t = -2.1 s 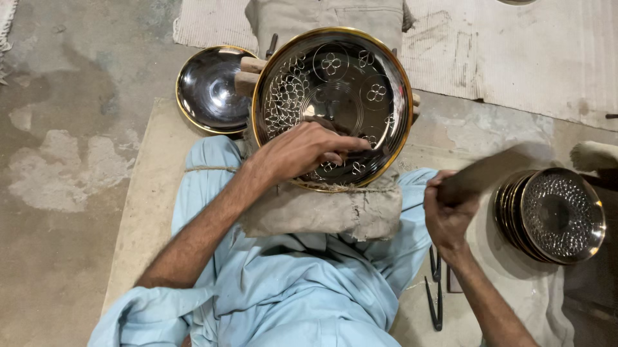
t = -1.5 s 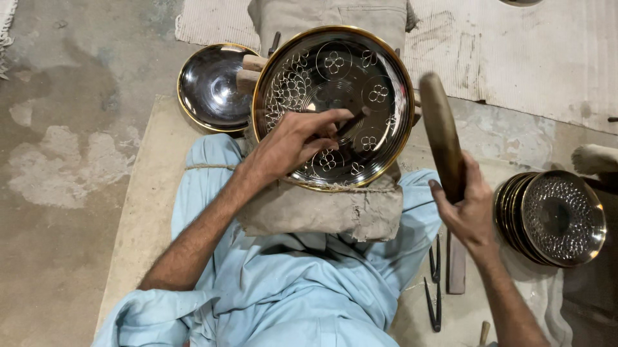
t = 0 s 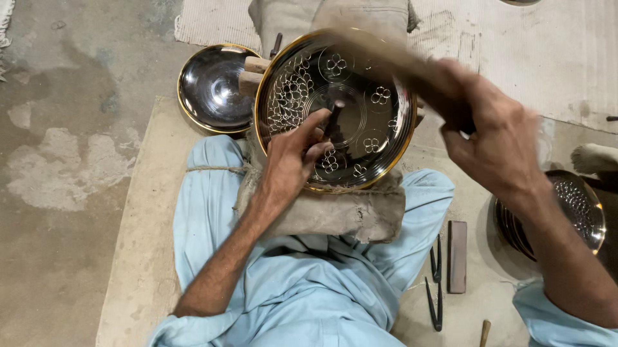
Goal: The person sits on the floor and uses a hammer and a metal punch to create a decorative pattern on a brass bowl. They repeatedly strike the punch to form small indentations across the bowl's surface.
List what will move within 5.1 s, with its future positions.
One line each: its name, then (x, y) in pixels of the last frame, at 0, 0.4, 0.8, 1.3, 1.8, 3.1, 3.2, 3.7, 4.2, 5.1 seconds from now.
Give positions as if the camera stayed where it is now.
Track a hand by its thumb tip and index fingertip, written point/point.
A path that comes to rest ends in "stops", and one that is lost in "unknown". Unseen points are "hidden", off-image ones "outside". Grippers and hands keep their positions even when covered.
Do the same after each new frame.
wooden mallet stick: (420, 79) (420, 96) (374, 67) (362, 68) (433, 79) (456, 193) (435, 199) (441, 145) (434, 80) (376, 70)
dark metal punch: (331, 122) (322, 123) (308, 130) (304, 131) (337, 128) (371, 161) (369, 167) (333, 122) (340, 129) (327, 127)
left hand: (328, 144)/(327, 112) (321, 141)/(319, 109) (321, 144)/(305, 119) (322, 146)/(305, 130) (335, 151)/(335, 116) (341, 157)/(371, 150) (343, 165)/(371, 158) (331, 150)/(333, 109) (331, 149)/(336, 115) (326, 149)/(326, 118)
right hand: (452, 110)/(447, 58) (444, 108)/(412, 68) (424, 102)/(401, 43) (420, 104)/(389, 44) (454, 134)/(457, 81) (441, 194)/(458, 182) (428, 199)/(436, 187) (432, 195)/(458, 156) (411, 152)/(428, 110) (399, 122)/(403, 75)

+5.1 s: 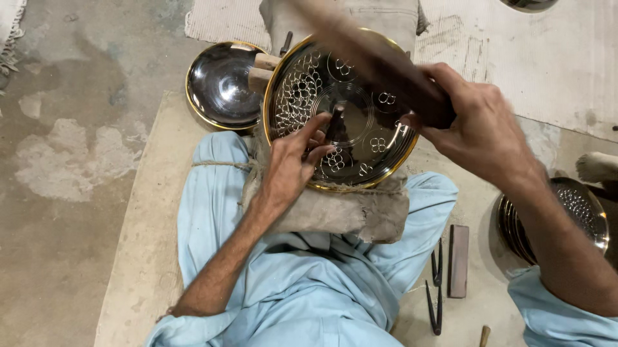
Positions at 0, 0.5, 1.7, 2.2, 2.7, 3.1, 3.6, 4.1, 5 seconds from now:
wooden mallet stick: (384, 69) (399, 86) (387, 93) (392, 91) (396, 93) (405, 130) (407, 163) (438, 127) (408, 101)
dark metal punch: (333, 125) (327, 125) (312, 136) (325, 128) (339, 129) (355, 141) (362, 159) (330, 126) (321, 128)
left hand: (331, 147)/(332, 116) (327, 146)/(324, 113) (328, 149)/(312, 130) (333, 151)/(322, 116) (331, 153)/(334, 121) (341, 163)/(361, 131) (344, 166)/(374, 149) (330, 152)/(329, 115) (319, 148)/(317, 113)
right hand: (406, 122)/(412, 75) (414, 116)/(397, 86) (405, 98)/(361, 68) (433, 105)/(400, 73) (441, 126)/(429, 92) (442, 160)/(437, 136) (424, 185)/(432, 170) (435, 169)/(453, 141) (423, 112)/(392, 80)

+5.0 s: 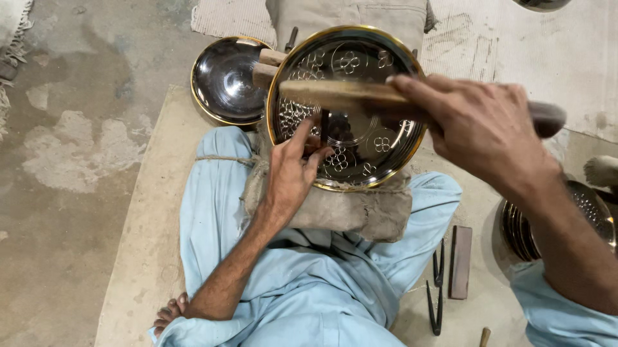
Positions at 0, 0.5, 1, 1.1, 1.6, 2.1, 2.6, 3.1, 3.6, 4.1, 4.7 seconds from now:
wooden mallet stick: (410, 104) (430, 117) (450, 148) (463, 158) (430, 185) (411, 110) (403, 84) (423, 103) (434, 77) (450, 104) (423, 173)
dark metal punch: (323, 129) (323, 132) (365, 155) (366, 156) (365, 159) (316, 132) (320, 131) (330, 132) (335, 133) (350, 138) (363, 160)
left hand: (321, 149)/(319, 115) (329, 151)/(323, 117) (343, 166)/(375, 146) (344, 167)/(374, 149) (343, 159)/(370, 149) (330, 153)/(314, 120) (332, 152)/(320, 125) (331, 153)/(327, 121) (333, 158)/(331, 123) (339, 161)/(349, 126) (343, 171)/(372, 150)
right hand: (426, 115)/(395, 82) (461, 132)/(423, 99) (438, 178)/(455, 161) (429, 188)/(442, 174) (430, 200)/(432, 185) (447, 142)/(444, 101) (434, 106)/(410, 65) (445, 129)/(420, 103) (454, 136)/(459, 83) (449, 160)/(456, 126) (439, 204)/(450, 178)

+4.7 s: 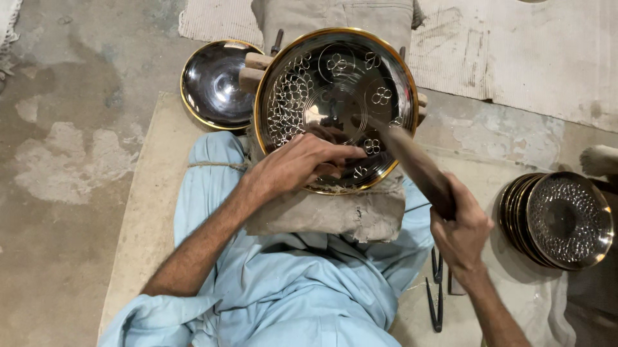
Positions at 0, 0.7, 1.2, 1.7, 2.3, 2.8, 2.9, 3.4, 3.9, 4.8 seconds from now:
wooden mallet stick: (421, 172) (415, 118) (404, 93) (411, 97) (413, 117) (447, 187) (470, 187) (454, 194) (413, 107) (407, 85)
dark metal punch: (359, 160) (308, 136) (310, 136) (306, 138) (356, 150) (371, 164) (373, 166) (359, 154) (311, 139) (319, 139)
left hand: (339, 172)/(367, 150) (319, 154)/(307, 123) (319, 157)/(308, 128) (321, 156)/(301, 126) (339, 171)/(358, 144) (343, 172)/(374, 155) (345, 175)/(376, 157) (340, 170)/(361, 141) (324, 158)/(305, 124) (330, 160)/(318, 127)
right hand: (438, 202)/(448, 176) (441, 163)/(442, 117) (431, 120)/(419, 101) (432, 120)/(414, 109) (445, 168)/(449, 119) (446, 210)/(468, 183) (441, 206)/(464, 184) (440, 199)/(449, 167) (449, 145)/(448, 98) (449, 119)/(434, 72)

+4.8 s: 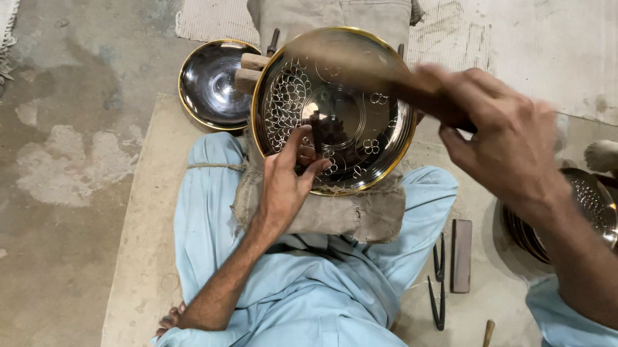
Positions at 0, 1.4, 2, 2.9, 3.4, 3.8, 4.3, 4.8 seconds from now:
wooden mallet stick: (406, 85) (425, 193) (435, 206) (422, 179) (420, 149) (424, 118) (400, 83) (405, 83)
dark metal punch: (317, 141) (371, 177) (366, 163) (364, 161) (345, 148) (312, 144) (311, 147) (320, 145)
left hand: (329, 162)/(316, 128) (340, 183)/(372, 166) (348, 181)/(372, 152) (337, 179)/(366, 148) (338, 170)/(347, 135) (324, 163)/(308, 131) (330, 166)/(312, 142) (332, 167)/(317, 135)
right hand: (448, 119)/(432, 72) (439, 221)/(452, 196) (434, 230)/(458, 202) (444, 202)/(453, 174) (454, 188)/(445, 142) (455, 145)/(446, 103) (440, 108)/(418, 62) (451, 126)/(435, 73)

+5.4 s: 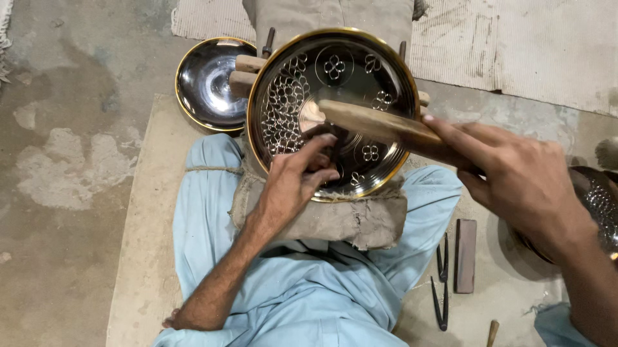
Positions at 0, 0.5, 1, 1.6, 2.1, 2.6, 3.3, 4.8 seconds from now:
wooden mallet stick: (410, 137) (424, 168) (422, 198) (431, 213) (475, 200) (457, 203) (473, 101) (393, 75)
dark metal punch: (333, 152) (354, 164) (367, 179) (360, 165) (372, 175) (359, 166) (337, 151) (318, 146)
left hand: (334, 174)/(335, 141) (342, 184)/(357, 150) (331, 190)/(372, 166) (339, 180)/(369, 154) (333, 191)/(375, 163) (338, 177)/(365, 152) (332, 172)/(334, 137) (329, 170)/(316, 138)
right hand: (459, 172)/(434, 127) (454, 219)/(454, 169) (435, 233)/(449, 200) (430, 241)/(452, 209) (447, 220)/(459, 207) (444, 213)/(452, 178) (456, 165)/(484, 105) (444, 131)/(426, 64)

